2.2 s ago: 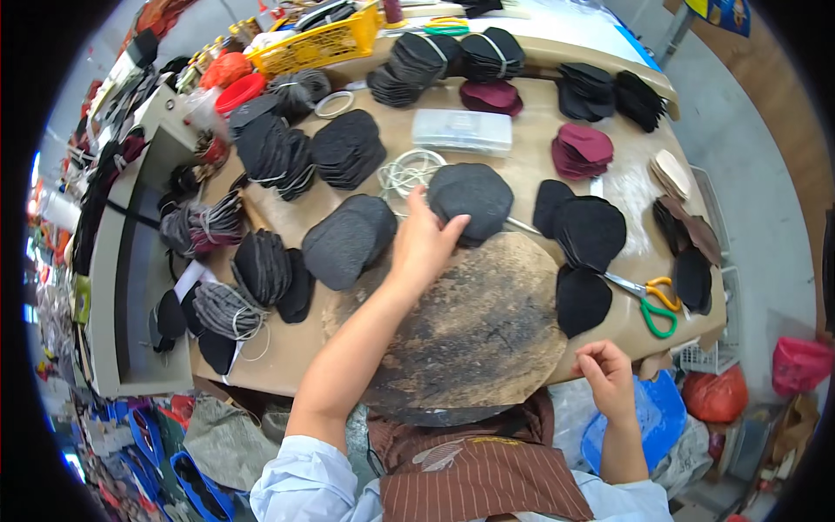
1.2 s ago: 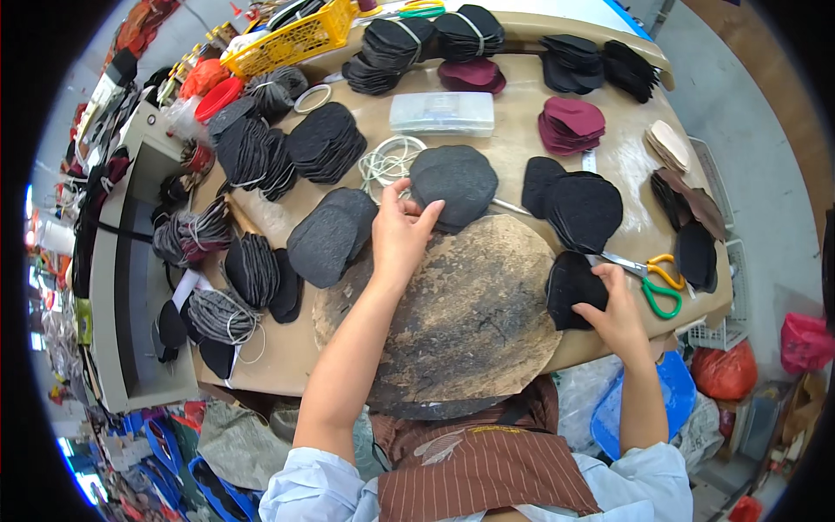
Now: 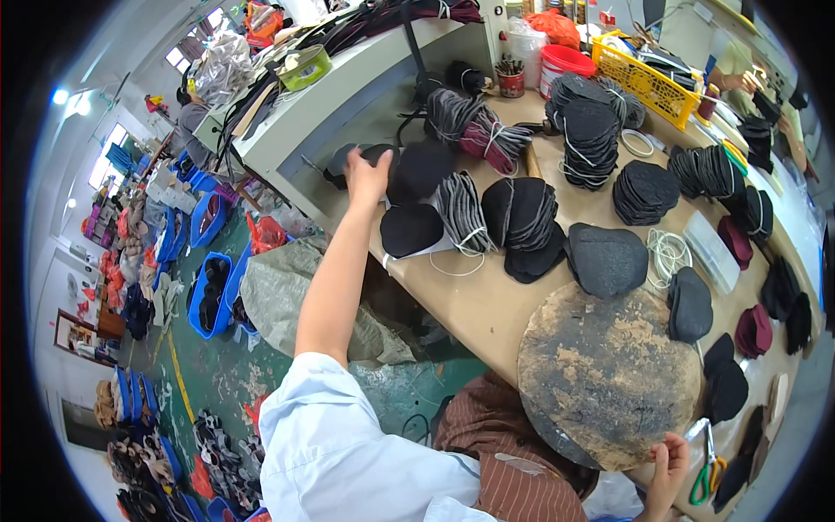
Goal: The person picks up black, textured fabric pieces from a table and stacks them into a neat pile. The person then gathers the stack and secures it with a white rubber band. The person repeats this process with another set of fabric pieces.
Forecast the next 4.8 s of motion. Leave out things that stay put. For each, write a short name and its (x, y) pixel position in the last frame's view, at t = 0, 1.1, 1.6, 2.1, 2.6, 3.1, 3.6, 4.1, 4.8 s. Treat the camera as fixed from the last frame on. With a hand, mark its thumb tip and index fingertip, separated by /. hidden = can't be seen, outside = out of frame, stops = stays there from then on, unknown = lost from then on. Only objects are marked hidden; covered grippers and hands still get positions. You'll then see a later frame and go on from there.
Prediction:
banded bundle of black fabric pieces: (420, 171) (447, 162) stops
single dark gray foam piece: (350, 161) (596, 398) (639, 355) (610, 355) (699, 339) (692, 331) stops
thin stack of gray foam pieces: (604, 262) (604, 262) (604, 262) (604, 262) (604, 262) (607, 253) (617, 396) (608, 410) (612, 404)
single dark gray foam piece: hidden hidden hidden hidden hidden hidden (611, 400) (602, 413) (603, 420)
black embossed fabric piece: hidden hidden hidden hidden hidden hidden (717, 395) (712, 423) (717, 422)
left hand: (387, 155)/(353, 150) (589, 388)/(596, 340) (640, 344)/(652, 301) (609, 343)/(612, 302) (695, 328)/(698, 287) (589, 277)/(603, 264) (585, 418)/(608, 415) (572, 448)/(597, 437) (551, 456)/(580, 435)
right hand: (663, 446)/(667, 435) (701, 460)/(705, 451) (716, 427)/(720, 417) (677, 434)/(678, 430) (681, 434)/(679, 432) (679, 433)/(680, 430) (720, 404)/(741, 384) (714, 430)/(742, 418) (720, 431)/(739, 420)

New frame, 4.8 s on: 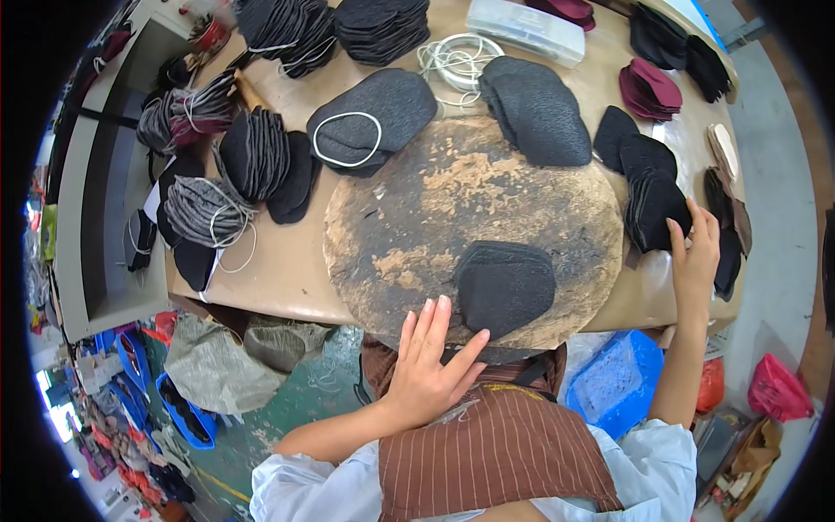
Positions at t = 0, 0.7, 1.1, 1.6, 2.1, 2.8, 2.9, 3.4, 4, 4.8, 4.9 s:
single dark gray foam piece: (506, 295) hidden hidden hidden hidden (512, 319) (520, 325) (520, 319) (519, 296) (550, 308) (562, 288)
black embossed fabric piece: (663, 211) (509, 299) (507, 294) (507, 293) (507, 294) (512, 323) (515, 340) (507, 333) (525, 338) (530, 385) (522, 381)
left hand: (477, 365)/(486, 331) (482, 374)/(487, 341) (471, 368)/(484, 341) (473, 379)/(474, 339) (504, 382)/(520, 321) (485, 336)/(494, 301) (476, 337)/(496, 327) (493, 339)/(466, 325) (497, 375)/(492, 360) (492, 421)/(493, 428) (479, 420)/(480, 430)
right hand: (675, 221)/(692, 198) (534, 289)/(535, 271) (530, 285)/(535, 269) (528, 284)/(533, 267) (539, 289)/(549, 279) (539, 334)/(555, 319) (544, 338)/(554, 326) (557, 320)/(567, 315) (567, 324)/(555, 265) (565, 324)/(556, 282) (569, 315)/(562, 271)

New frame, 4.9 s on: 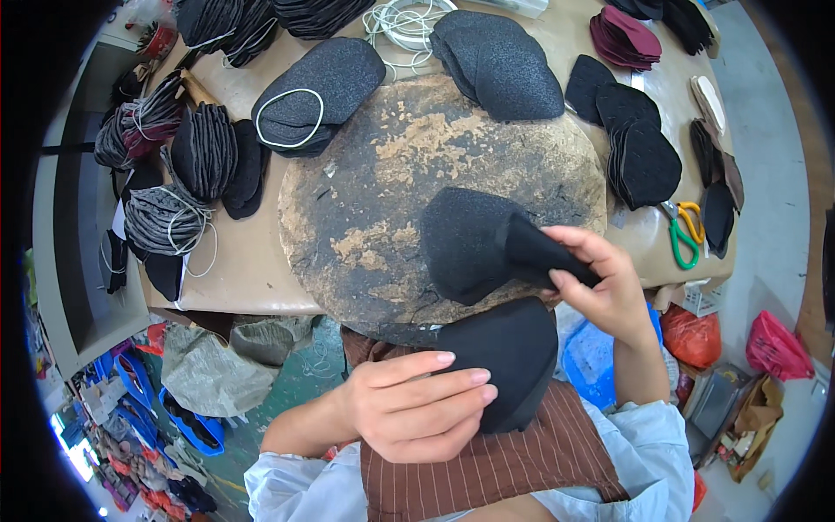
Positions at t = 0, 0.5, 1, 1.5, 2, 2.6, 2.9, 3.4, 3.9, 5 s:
single dark gray foam piece: (541, 254) (522, 262) (522, 262) (522, 262) (522, 262) (530, 280) (506, 291) (470, 268) (481, 261) hidden
black embossed fabric piece: (504, 363) (485, 350) (513, 379) (515, 371) (436, 356) (356, 264) (356, 264) (356, 264) (363, 262) (482, 264)
left hand: (460, 408)/(462, 418) (455, 381)/(463, 375) (482, 395)/(516, 378) (488, 383)/(517, 361) (395, 360)/(393, 340) (468, 290)/(511, 260) (491, 323)/(522, 313) (482, 353)/(493, 338) (347, 269)/(313, 254) (370, 314)/(349, 292)
right hand: (552, 283)/(541, 235) (518, 398)/(505, 382) (519, 388)/(514, 378) (522, 367)/(517, 365) (626, 315)/(631, 295) (574, 286)/(570, 277) (550, 302)/(544, 293) (523, 258)/(517, 257) (543, 251)/(552, 228) (507, 256)/(512, 240)

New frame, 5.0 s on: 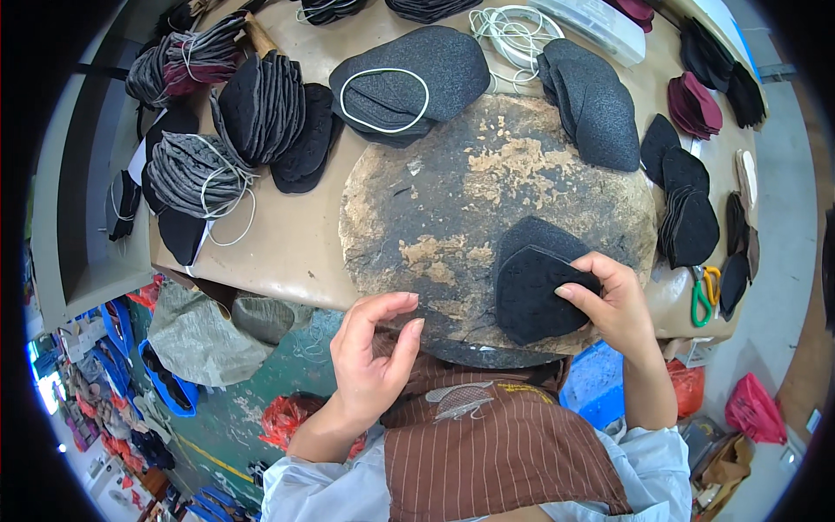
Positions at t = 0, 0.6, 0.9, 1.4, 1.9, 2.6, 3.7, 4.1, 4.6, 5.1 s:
black embossed fabric piece: (543, 295) (541, 287) (545, 329) (380, 227) (380, 227) (380, 227) (380, 227) (380, 227) hidden hidden
black embossed fabric piece: hidden hidden (703, 227) (692, 230) (599, 291) (543, 269) (560, 270) (558, 304) (395, 226) (395, 226)
black embossed fabric piece: hidden hidden hidden hidden (696, 230) (696, 230) (696, 230) (696, 230) (689, 236) (545, 280)
left hand: (419, 324)/(405, 299) (527, 371)/(528, 319) (515, 335)/(501, 256) (288, 244)/(255, 211) (501, 358)/(513, 317) (502, 361)/(510, 316) (541, 305)/(527, 258) (507, 309)/(508, 266) (459, 327)/(469, 285) (495, 361)/(507, 321)
right hand: (560, 289)/(566, 275) (554, 288)/(566, 274) (562, 330)/(581, 308) (699, 235)/(721, 211) (620, 277)/(625, 254) (558, 263)/(564, 240) (573, 277)/(593, 266) (578, 316)/(604, 308) (689, 248)/(716, 223) (563, 276)/(566, 263)

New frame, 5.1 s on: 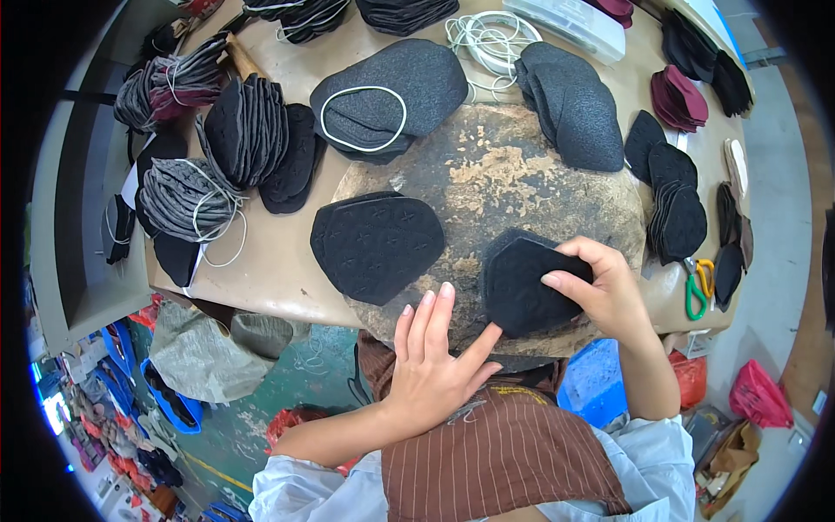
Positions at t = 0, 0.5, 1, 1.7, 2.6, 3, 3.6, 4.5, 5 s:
black embossed fabric piece: (532, 286) (532, 285) (530, 287) (515, 299) (388, 242) stops
black embossed fabric piece: (682, 224) (682, 224) (682, 224) (682, 224) (576, 322) (532, 294) (528, 293) (371, 224) (361, 217)
thin stack of gray foam pieces: hidden hidden hidden hidden (361, 124) (361, 124) (361, 124) (361, 124) (347, 100)
left hand: (489, 367)/(497, 328) (491, 370)/(494, 326) (497, 376)/(495, 321) (483, 295)/(463, 231) (489, 373)/(496, 337) (486, 376)/(492, 343) (495, 378)/(500, 331) (350, 218)/(332, 149) (411, 138)/(398, 65)
right hand: (550, 280)/(553, 267) (543, 275)/(550, 260) (540, 277)/(549, 259) (598, 293)/(623, 270) (594, 301)/(596, 278) (540, 279)/(545, 262) (538, 279)/(545, 264) (615, 252)/(623, 239) (648, 304)/(648, 297)

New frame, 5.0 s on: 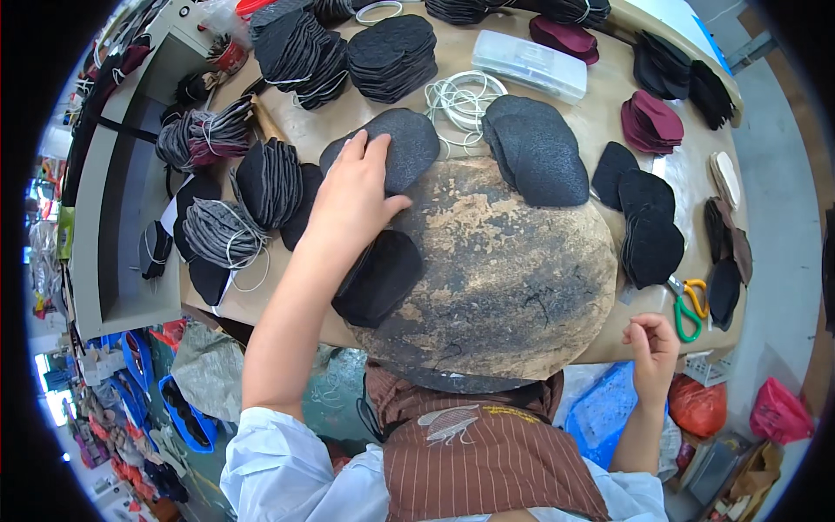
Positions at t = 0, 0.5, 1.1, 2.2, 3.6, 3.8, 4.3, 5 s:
black embossed fabric piece: (655, 251) (655, 251) (655, 250) (527, 333) (366, 264) stops
black embossed fabric piece: hidden hidden hidden (650, 249) (655, 249) (656, 249) (655, 250) (516, 312)
white rubber band: hidden hidden (469, 310) (453, 162) stops
thin stack of gray foam pieces: (350, 159) (340, 102) (508, 306) stops
left hand: (402, 189)/(387, 129) (337, 150)/(344, 132) (451, 343)/(482, 322) (453, 378)/(452, 361) (346, 272)/(312, 228) (449, 362)/(449, 319) (485, 397)/(494, 359) (486, 398)/(493, 362)
right hand: (630, 327)/(630, 321) (633, 323)/(633, 319) (665, 254)/(686, 226) (545, 336)/(550, 327) (665, 250)/(683, 222) (665, 251)/(687, 225) (680, 237)/(685, 231) (531, 293)/(537, 282)

